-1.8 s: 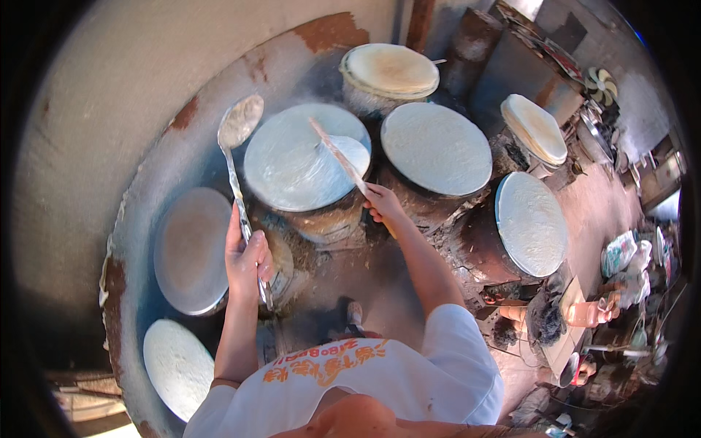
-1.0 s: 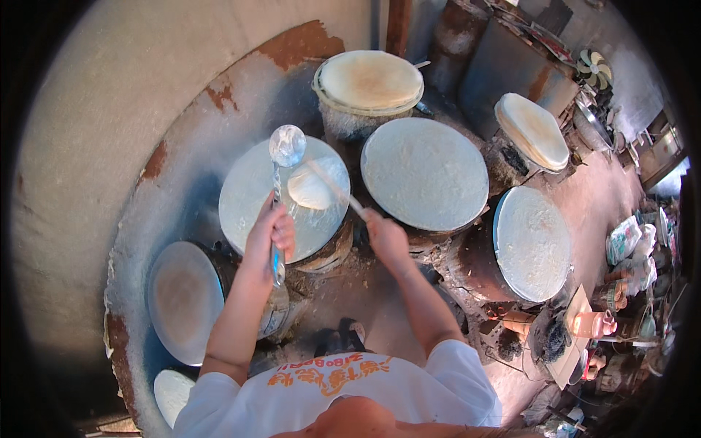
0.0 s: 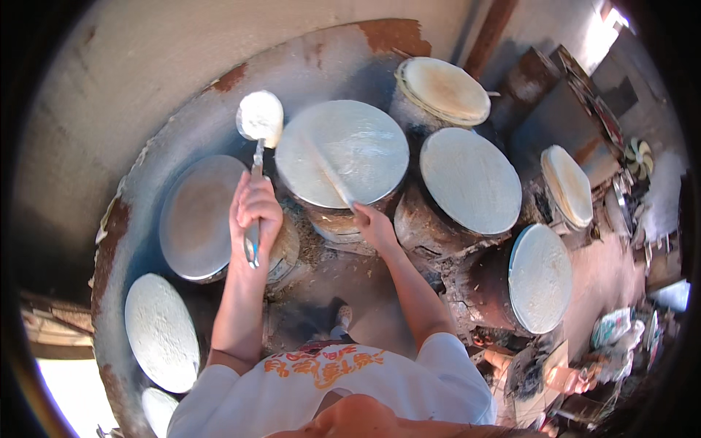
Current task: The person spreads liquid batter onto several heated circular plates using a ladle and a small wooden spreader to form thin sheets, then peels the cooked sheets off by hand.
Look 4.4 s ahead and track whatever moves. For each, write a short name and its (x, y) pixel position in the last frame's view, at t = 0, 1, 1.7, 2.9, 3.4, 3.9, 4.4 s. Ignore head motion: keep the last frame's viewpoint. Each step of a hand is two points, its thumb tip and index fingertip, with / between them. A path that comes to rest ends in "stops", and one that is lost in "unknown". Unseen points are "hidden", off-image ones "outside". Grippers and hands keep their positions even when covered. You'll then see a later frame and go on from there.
long metal ladle: (259, 159) (190, 191) (132, 231) (105, 254) (99, 271) (104, 283) (200, 288)
flat wooden-handled spreader: (334, 181) (218, 178) (206, 187) (177, 206) (190, 228) (211, 202) (226, 205)
left hand: (250, 175)/(244, 196) (195, 203)/(191, 193) (139, 241)/(138, 244) (127, 268)/(116, 259) (126, 284)/(112, 278) (137, 295)/(121, 295) (233, 302)/(212, 302)
right hand: (363, 213)/(363, 201) (244, 222)/(239, 206) (242, 213)/(233, 203) (214, 187)/(207, 189) (224, 188)/(214, 196) (240, 162)/(231, 173) (269, 169)/(256, 175)

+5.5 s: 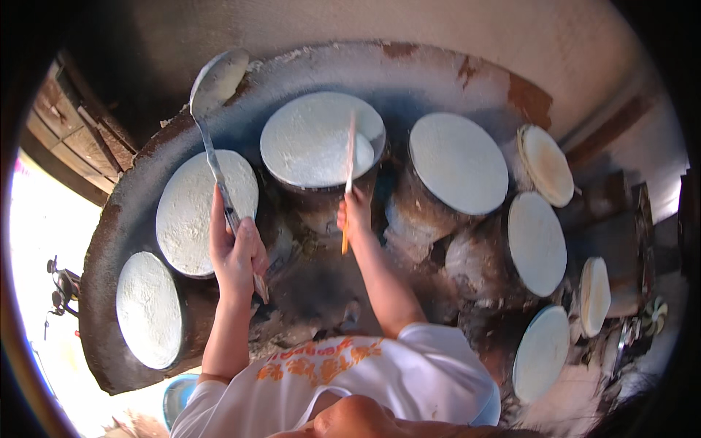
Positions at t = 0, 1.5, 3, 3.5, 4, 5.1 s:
long metal ladle: (214, 162) (335, 182) hidden hidden hidden hidden
flat wooden-handled spreader: (349, 175) (355, 187) (574, 235) (580, 224) (590, 230) (584, 317)
thin round cooked sheet: (537, 243) (537, 243) (537, 243) (496, 245) (498, 243) (534, 257)
left hand: (249, 223)/(220, 189) (341, 182)/(340, 190) (442, 233)/(440, 226) (502, 208)/(501, 208) (540, 189)/(537, 187) (610, 283)/(610, 278)
right hand: (344, 200)/(345, 194) (378, 218)/(376, 207) (553, 265)/(557, 268) (565, 263)/(569, 267) (568, 265)/(572, 272) (551, 330)/(553, 330)

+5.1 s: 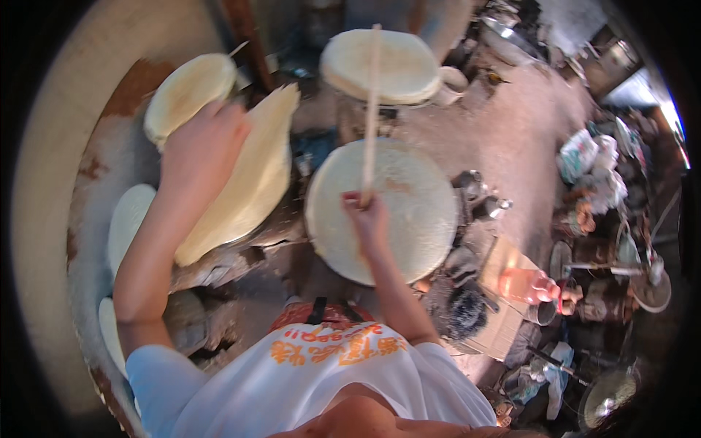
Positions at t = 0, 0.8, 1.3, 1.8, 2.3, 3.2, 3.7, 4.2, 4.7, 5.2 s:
flat wooden-handled spreader: (371, 126) (468, 160) (500, 253) (442, 341) (464, 346) (523, 280) (507, 256) (520, 210) (284, 309) (335, 285)
thin round cooked sheet: (248, 181) (387, 213) (387, 213) (388, 217) (404, 213) (417, 50) (384, 69) stops
left hand: (244, 126)/(236, 124) (354, 151)/(355, 141) (344, 277)/(357, 271) (354, 272)/(365, 266) (367, 249)/(368, 248) outside (327, 56)/(324, 60) (321, 72)/(321, 70) (298, 400)/(286, 399) outside
right hand: (345, 205)/(351, 198) (452, 215)/(460, 216) (481, 259)/(472, 266) (431, 312)/(417, 312) (444, 317)/(427, 324) (462, 277)/(452, 290) (455, 267)/(445, 280) (463, 242)/(455, 258) (332, 318)/(342, 317) (369, 282)/(370, 276)

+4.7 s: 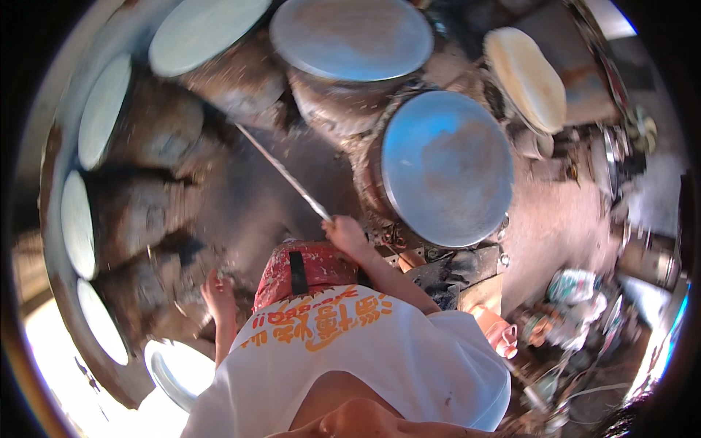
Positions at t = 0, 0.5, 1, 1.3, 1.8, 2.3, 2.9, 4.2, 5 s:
long metal ladle: hidden (174, 344) (167, 354) (193, 356) (192, 388) (190, 364) outside (458, 321) (482, 195)
flat wooden-handled spreader: (289, 178) (336, 200) (279, 191) (154, 328) (168, 359) (185, 355) (140, 435) (387, 295) (472, 226)
left hand: (227, 280)/(216, 271) (216, 339)/(205, 333) (186, 351)/(180, 355) (177, 328)/(184, 325) (203, 379)/(203, 380) (191, 355)/(193, 355) outside (421, 333)/(389, 354) (481, 208)/(488, 189)
right hand: (328, 221)/(335, 227) (368, 220)/(373, 216) (309, 223)/(316, 221) (178, 305)/(164, 300) (165, 342)/(166, 342) (184, 345)/(182, 343) (144, 432)/(140, 429) (384, 328)/(395, 320) (426, 246)/(446, 244)

